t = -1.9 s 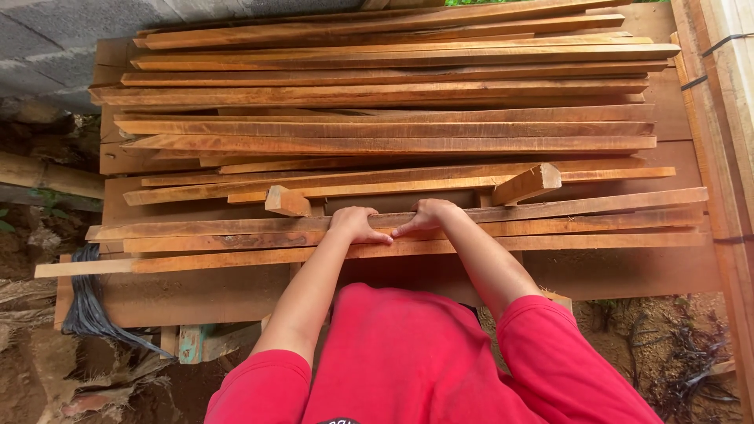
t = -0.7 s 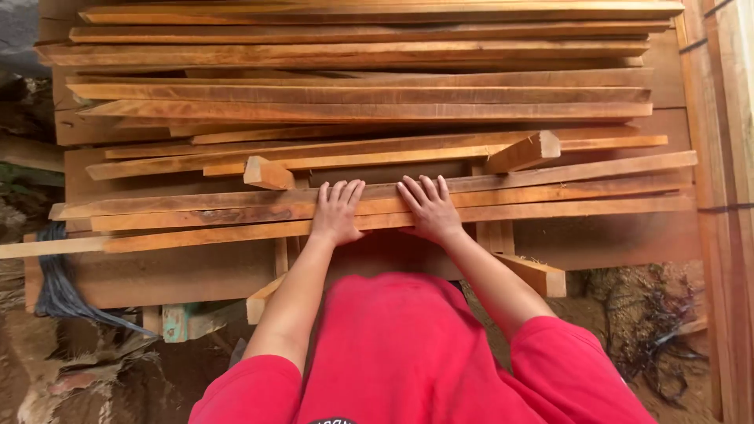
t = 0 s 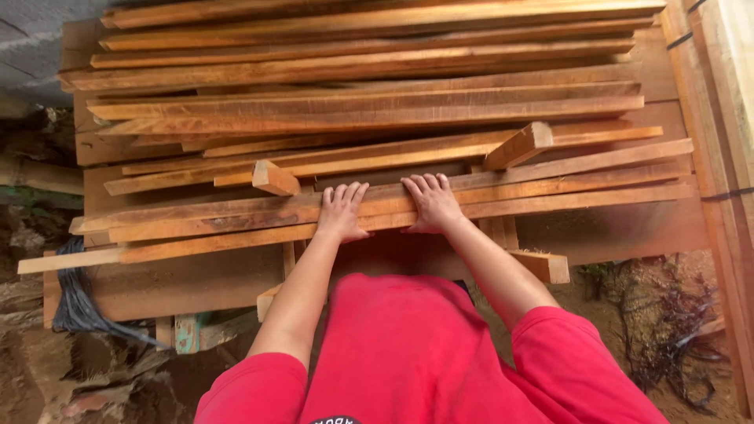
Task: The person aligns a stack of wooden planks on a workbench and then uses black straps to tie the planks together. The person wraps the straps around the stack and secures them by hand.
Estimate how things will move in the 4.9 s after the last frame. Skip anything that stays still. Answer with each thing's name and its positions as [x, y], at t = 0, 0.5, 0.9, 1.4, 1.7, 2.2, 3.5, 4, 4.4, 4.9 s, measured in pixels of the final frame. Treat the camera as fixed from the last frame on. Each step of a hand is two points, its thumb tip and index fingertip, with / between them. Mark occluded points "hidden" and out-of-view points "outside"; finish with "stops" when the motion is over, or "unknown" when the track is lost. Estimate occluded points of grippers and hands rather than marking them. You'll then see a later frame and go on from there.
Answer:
stack of long wooden planks: [389, 207] [380, 194] stops
left hand: [364, 237]/[365, 183] [383, 236]/[357, 198] [376, 224]/[356, 194] [330, 223]/[319, 202] [270, 232]/[259, 201] [268, 236]/[258, 205] [88, 272]/[89, 265] [73, 300]/[77, 287] [83, 300]/[91, 287] [94, 300]/[101, 295]
right hand: [409, 233]/[405, 178] [407, 232]/[404, 176] [405, 246]/[408, 202] [334, 238]/[341, 204] [312, 231]/[320, 193] [311, 230]/[320, 193] [110, 263]/[107, 245] [96, 287]/[108, 277] [111, 289]/[131, 272] [127, 280]/[124, 282]

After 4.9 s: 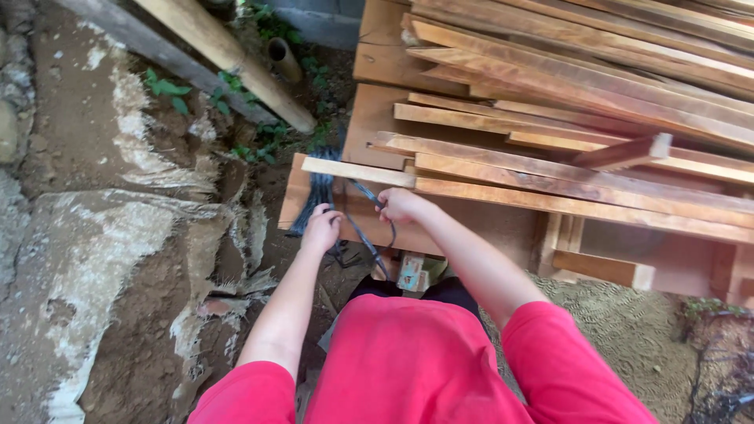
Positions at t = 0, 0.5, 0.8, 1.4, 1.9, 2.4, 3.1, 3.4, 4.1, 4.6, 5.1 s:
black plastic strap: [382, 206] [530, 168] [537, 160] [557, 174] [555, 162] [535, 145] [553, 190] [572, 208] [521, 233] [551, 213] [549, 197]
left hand: [339, 220]/[342, 217] [397, 206]/[386, 193] [516, 198]/[499, 180] [556, 210]/[528, 187] [572, 169]/[563, 178] [548, 186]/[547, 192] [482, 210]/[494, 199] [495, 208]/[508, 192] [513, 225]/[506, 225] [532, 236]/[533, 232] [551, 223]/[561, 227]
right hand: [386, 213]/[380, 214] [534, 184]/[528, 181] [555, 186]/[552, 181] [577, 204]/[575, 201] [579, 203]/[570, 195] [545, 151]/[535, 145] [531, 140]/[534, 163] [538, 136]/[539, 161] [579, 199]/[565, 181] [580, 194]/[581, 190] [557, 158]/[552, 160]

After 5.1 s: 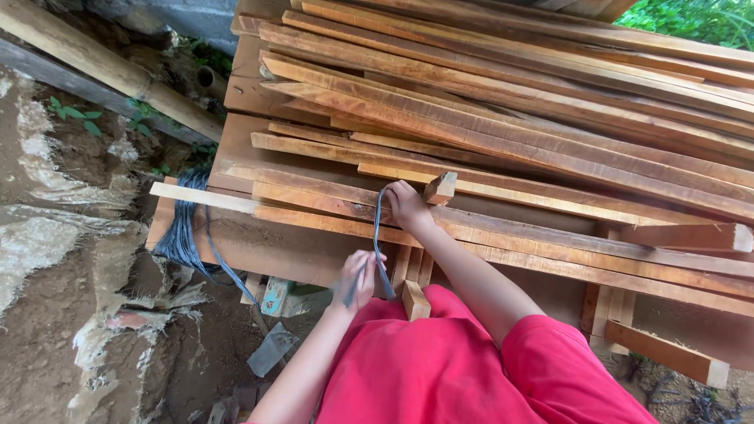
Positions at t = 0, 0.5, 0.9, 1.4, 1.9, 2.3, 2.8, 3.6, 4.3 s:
black plastic strap: [377, 230] [374, 184] [373, 192] [384, 195] [389, 195] [383, 198] [380, 178] [387, 198] [388, 192]
left hand: [372, 255]/[385, 259] [375, 196]/[390, 191] [372, 194]/[388, 207] [393, 173]/[394, 172] [392, 191]/[370, 182] [387, 220]/[388, 221] [394, 204]/[400, 201] [395, 179]/[391, 182] [389, 184]/[388, 193]
right hand: [387, 192]/[385, 193] [380, 181]/[375, 189] [389, 207]/[380, 200] [386, 206]/[386, 211] [390, 190]/[391, 205] [401, 181]/[389, 184] [384, 183]/[384, 196] [390, 197]/[383, 197] [388, 189]/[386, 200]

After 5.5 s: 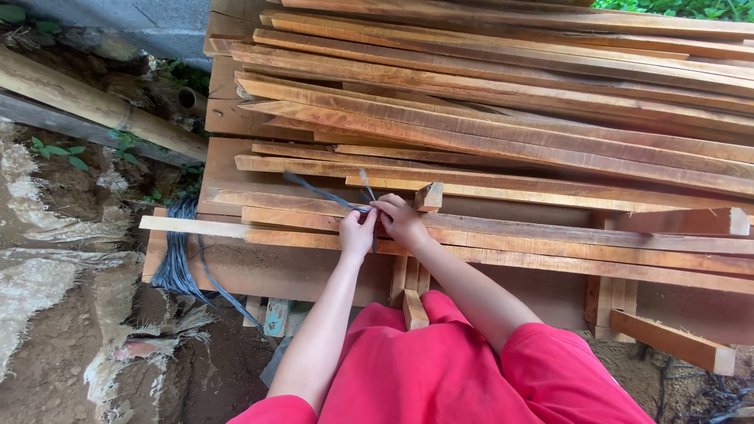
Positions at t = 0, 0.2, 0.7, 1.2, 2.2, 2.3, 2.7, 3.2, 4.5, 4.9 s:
left hand: [379, 209]/[375, 216] [379, 208]/[375, 213] [376, 206]/[375, 208] [375, 206]/[374, 207] [363, 202]/[370, 207] [360, 204]/[370, 205] [375, 229]/[378, 242] [377, 216]/[380, 231] [367, 176]/[378, 192] [377, 225]/[383, 240]
right hand: [382, 212]/[372, 205] [383, 210]/[380, 211] [382, 217]/[382, 214] [380, 216]/[380, 214] [378, 205]/[377, 209] [375, 201]/[371, 203] [381, 193]/[381, 197] stops

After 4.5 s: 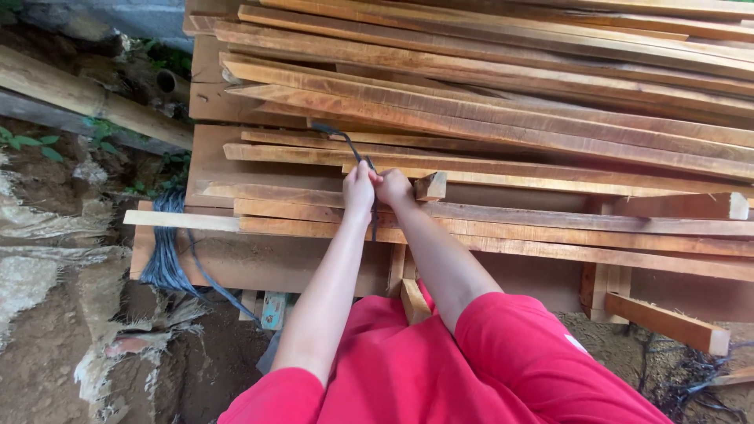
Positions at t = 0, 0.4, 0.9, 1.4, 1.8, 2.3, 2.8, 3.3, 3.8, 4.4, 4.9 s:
black plastic strap: [373, 188] [375, 205] [368, 205] [368, 203] [372, 194] [373, 195] [369, 195] [369, 197] [369, 198] [365, 195] [367, 188]
left hand: [363, 163]/[375, 180] [374, 214]/[381, 229] [362, 210]/[369, 229] [359, 195]/[370, 203] [375, 158]/[377, 165] [362, 194]/[365, 193] [371, 199]/[368, 197] [364, 193]/[366, 197] [371, 199]/[372, 205] [360, 196]/[367, 205] [363, 160]/[367, 163]
right hand: [378, 182]/[374, 184] [373, 181]/[373, 187] [376, 193]/[373, 193] [371, 185]/[368, 188] [369, 193]/[369, 192] [371, 184]/[372, 190] [371, 190]/[367, 190] [372, 184]/[373, 187] [372, 182]/[371, 184] [362, 173]/[364, 178] [363, 181]/[363, 185]

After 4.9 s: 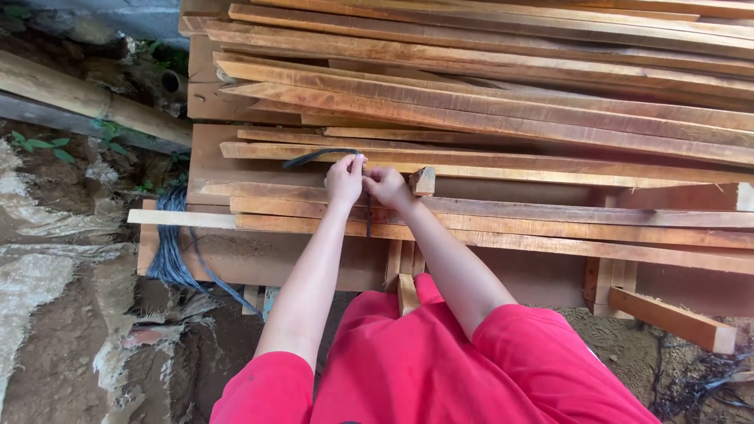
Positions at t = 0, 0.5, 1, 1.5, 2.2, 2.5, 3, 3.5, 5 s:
black plastic strap: [366, 186] [369, 189] [368, 185] [369, 189] [369, 193] [370, 190] [373, 201] [369, 208] [370, 194]
left hand: [361, 158]/[366, 161] [359, 190]/[363, 188] [368, 181]/[365, 181] [367, 180]/[365, 185] [364, 177]/[363, 182] [364, 173]/[360, 180] [365, 163]/[364, 169] [369, 188]/[359, 173] [362, 213]/[370, 182]
right hand: [362, 179]/[363, 183] [369, 171]/[365, 180] [372, 186]/[369, 173] [374, 188]/[372, 193] [369, 193]/[372, 190] [372, 185]/[379, 187] [379, 210]/[387, 215] [391, 228]/[392, 220] [372, 208]/[389, 205]

